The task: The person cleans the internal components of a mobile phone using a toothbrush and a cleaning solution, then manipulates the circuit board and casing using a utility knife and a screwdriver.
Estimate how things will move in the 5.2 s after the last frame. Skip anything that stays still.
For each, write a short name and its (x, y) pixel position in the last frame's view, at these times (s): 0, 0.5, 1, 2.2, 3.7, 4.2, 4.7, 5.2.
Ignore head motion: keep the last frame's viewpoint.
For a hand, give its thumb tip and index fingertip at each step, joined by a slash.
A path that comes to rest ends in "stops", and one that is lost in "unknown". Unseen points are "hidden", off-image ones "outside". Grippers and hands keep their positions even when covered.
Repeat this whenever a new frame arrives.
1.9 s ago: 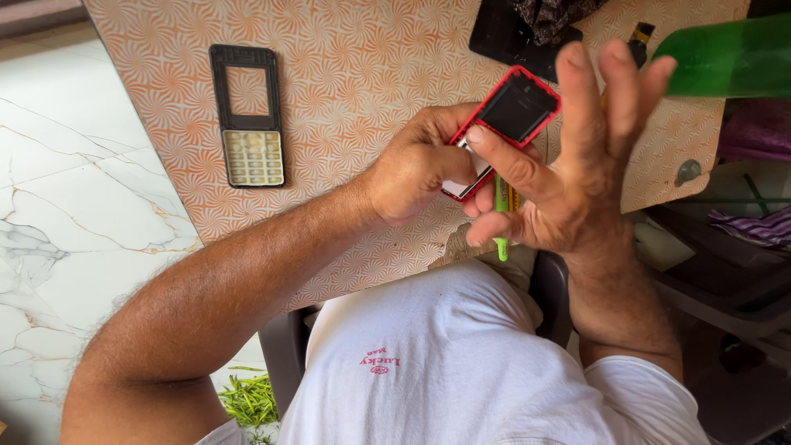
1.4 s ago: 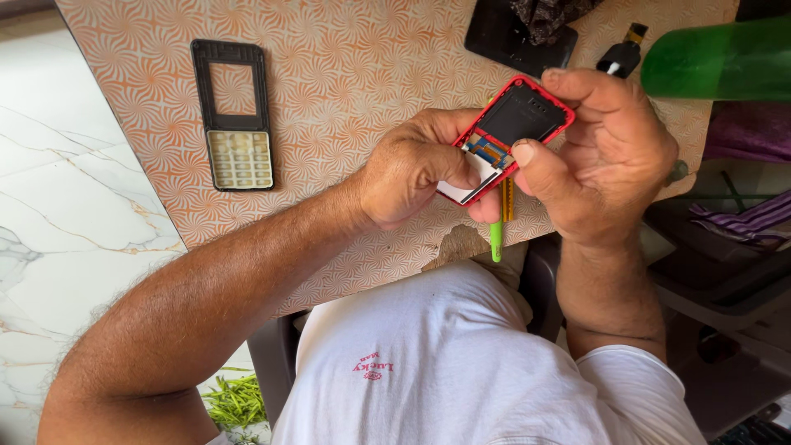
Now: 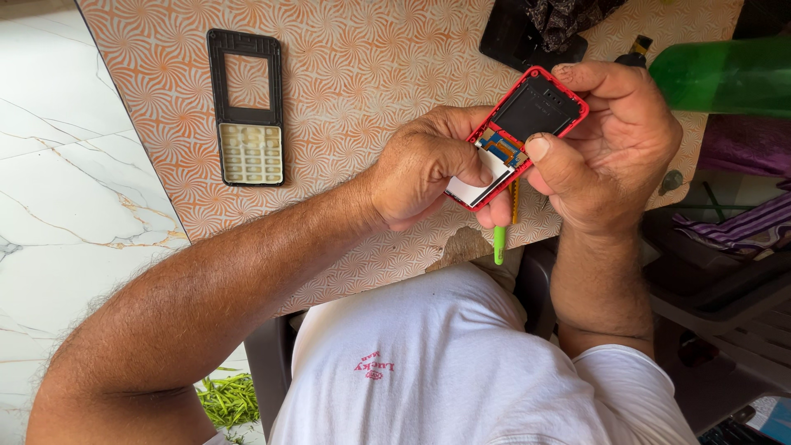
red mobile phone with exposed circuit board: (515, 138) (515, 138) (514, 138) (508, 135) (498, 117) stops
left hand: (481, 179)/(531, 157) (478, 179)/(529, 161) (478, 179)/(527, 159) (482, 173)/(523, 144) (458, 71)/(518, 122) (452, 71)/(520, 108) (450, 67)/(513, 113) (451, 64)/(515, 114)
right hand: (540, 132)/(570, 75) (539, 131)/(569, 77) (538, 131)/(568, 77) (518, 123)/(560, 83) (483, 165)/(553, 121) (460, 172)/(489, 144) (471, 180)/(494, 145) (535, 141)/(538, 127)

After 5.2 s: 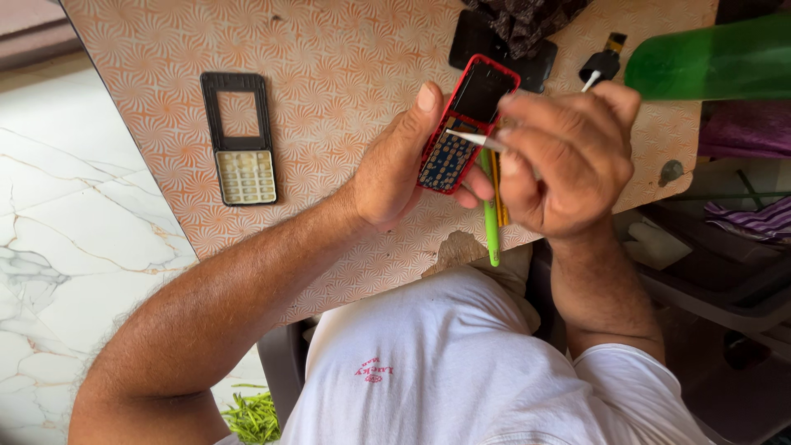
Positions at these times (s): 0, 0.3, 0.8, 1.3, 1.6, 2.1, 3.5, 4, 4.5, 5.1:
red mobile phone with exposed circuit board: (467, 125) (472, 129) (477, 133) (482, 135) (472, 118) (481, 106) (477, 114) (448, 109) (440, 100) (425, 93)
yellow utility knife: (498, 183) (498, 183) (498, 183) (498, 183) (498, 183) (498, 183) (498, 183) (498, 183) (524, 147) (506, 192)
left hand: (418, 87)/(492, 125) (419, 83)/(496, 122) (435, 91)/(510, 118) (470, 120)/(485, 113) (457, 101)/(466, 95) (473, 132)/(479, 96) (472, 127)/(474, 109) (451, 110)/(456, 76) (444, 109)/(447, 68) (420, 94)/(431, 51)
right hand: (505, 148)/(509, 134) (509, 108)/(523, 95) (522, 105)/(531, 72) (516, 105)/(522, 80) (505, 132)/(513, 76) (509, 149)/(504, 103) (494, 159)/(483, 121) (518, 187)/(530, 161) (527, 160)/(545, 148) (488, 196)/(504, 188)

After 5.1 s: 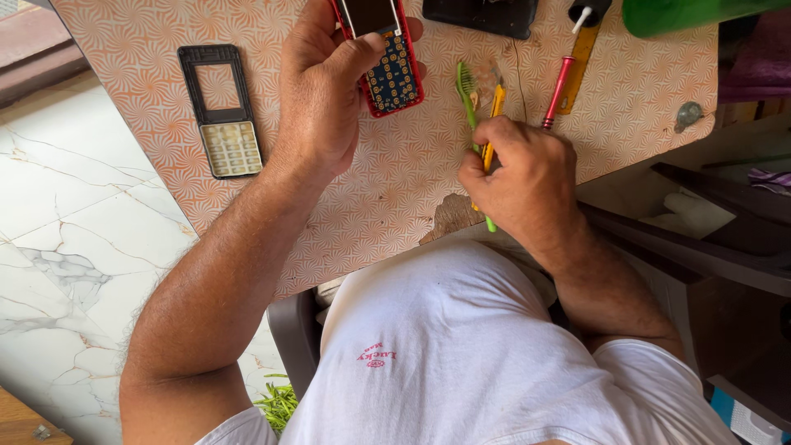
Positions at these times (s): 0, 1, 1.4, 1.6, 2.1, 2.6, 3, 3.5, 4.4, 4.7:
red mobile phone with exposed circuit board: (381, 41) (376, 40) (373, 36) (371, 37) (367, 39) (362, 42) stops
yellow utility knife: (489, 143) (452, 129) (438, 112) (442, 113) (469, 96) (468, 78) (470, 90) (466, 116) (470, 97) (471, 94)
left hand: (374, 42)/outside (380, 78)/outside (377, 77)/outside (377, 76)/outside (367, 64)/outside (316, 4)/outside (307, 1)/outside (299, 2)/outside stops
right hand: (471, 148)/(484, 137) (474, 120)/(478, 99) (465, 102)/(478, 83) (464, 103)/(477, 84) (483, 90)/(491, 83) (493, 76)/(491, 76) (488, 86)/(490, 83) (481, 112)/(486, 102) (490, 94)/(487, 98) (492, 91)/(487, 93)

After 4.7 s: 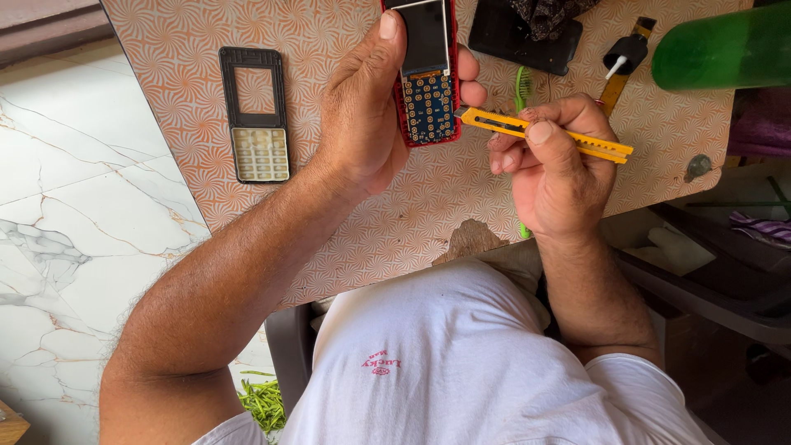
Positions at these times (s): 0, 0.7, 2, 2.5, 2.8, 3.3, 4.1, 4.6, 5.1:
yellow utility knife: (545, 135) (542, 157) (551, 161) (487, 192) (476, 196) (440, 202) (540, 201) (543, 157) (551, 132)
left hand: (380, 20)/(445, 18) (380, 17)/(444, 22) (362, 8)/(454, 23) (358, 19)/(453, 28) (362, 20)/(451, 20) (355, 18)/(438, 17) (347, 9)/(443, 23) (365, 1)/(448, 30) (373, 3)/(451, 40)
right hand: (542, 128)/(536, 128) (532, 148)/(535, 141) (539, 150)/(540, 144) (469, 177)/(485, 167) (455, 179)/(471, 170) (428, 193)/(420, 182) (515, 188)/(541, 174) (523, 153)/(527, 151) (533, 124)/(536, 133)

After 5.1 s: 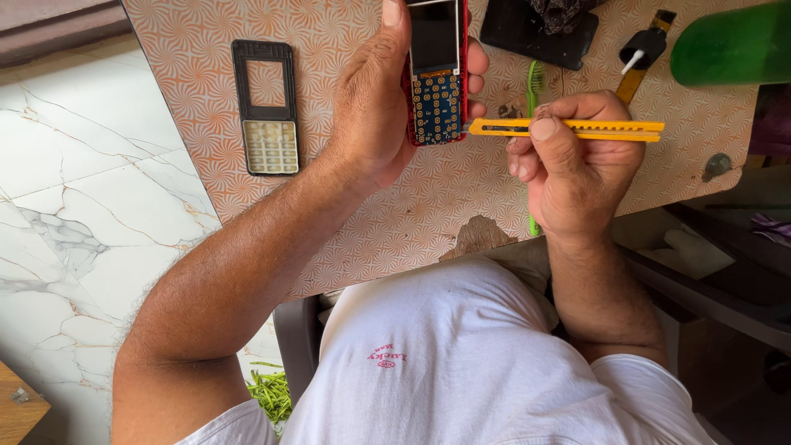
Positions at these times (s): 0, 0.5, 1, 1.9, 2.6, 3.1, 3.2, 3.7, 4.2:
red mobile phone with exposed circuit board: (438, 68) (440, 68) (448, 73) (431, 76) (431, 74) (443, 64) (450, 63) (466, 67) (479, 70)
yellow utility knife: (565, 129) (556, 121) (563, 126) (560, 174) (503, 132) (546, 118) (554, 118) (578, 118) (612, 109)
left hand: outside/(462, 34) (389, 4)/(464, 12) (408, 15)/(468, 16) (428, 52)/(438, 66) (397, 40)/(479, 49) (377, 5)/outside (383, 3)/outside (437, 31)/outside (466, 51)/(484, 11)
right hand: (545, 120)/(549, 129) (542, 115)/(543, 121) (545, 121)/(548, 123) (503, 203)/(530, 166) (412, 173)/(479, 129) (438, 165)/(524, 113) (444, 161)/(534, 115) (464, 153)/(560, 115) (511, 134)/(590, 100)

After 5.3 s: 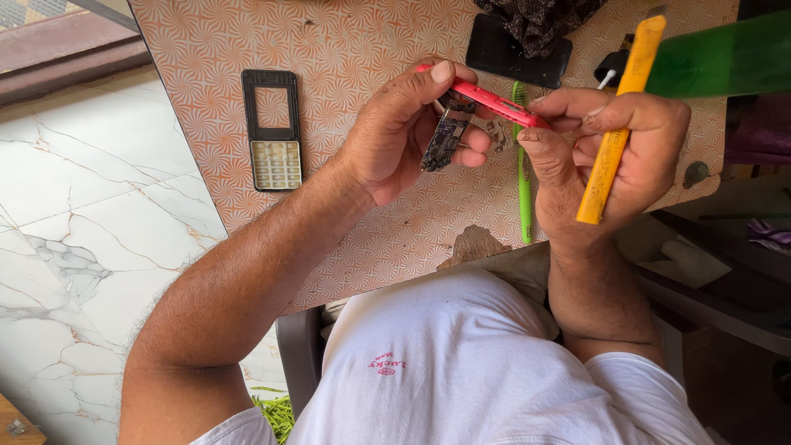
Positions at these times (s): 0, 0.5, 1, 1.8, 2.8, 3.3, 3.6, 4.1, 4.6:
red mobile phone with exposed circuit board: (466, 106) (468, 110) (477, 110) (491, 122) (429, 102) stops
yellow utility knife: (620, 119) (634, 111) (644, 108) (630, 66) (503, 194) (519, 214) (520, 227) (497, 225) (496, 224)
left hand: (438, 65)/(469, 81) (432, 59)/(476, 80) (441, 68)/(487, 92) (456, 93)/(526, 127) (372, 29)/(472, 76) (366, 30)/(473, 78) (361, 29)/(471, 81) (367, 33)/(469, 75) (365, 33)/(467, 73)
right hand: (537, 135)/(603, 114) (527, 120)/(598, 115) (560, 80)/(621, 75) (546, 48)/(562, 42) (432, 182)/(473, 198) (447, 218)/(491, 216) (495, 249)/(516, 211) (486, 228)/(497, 201) (480, 224)/(499, 202)

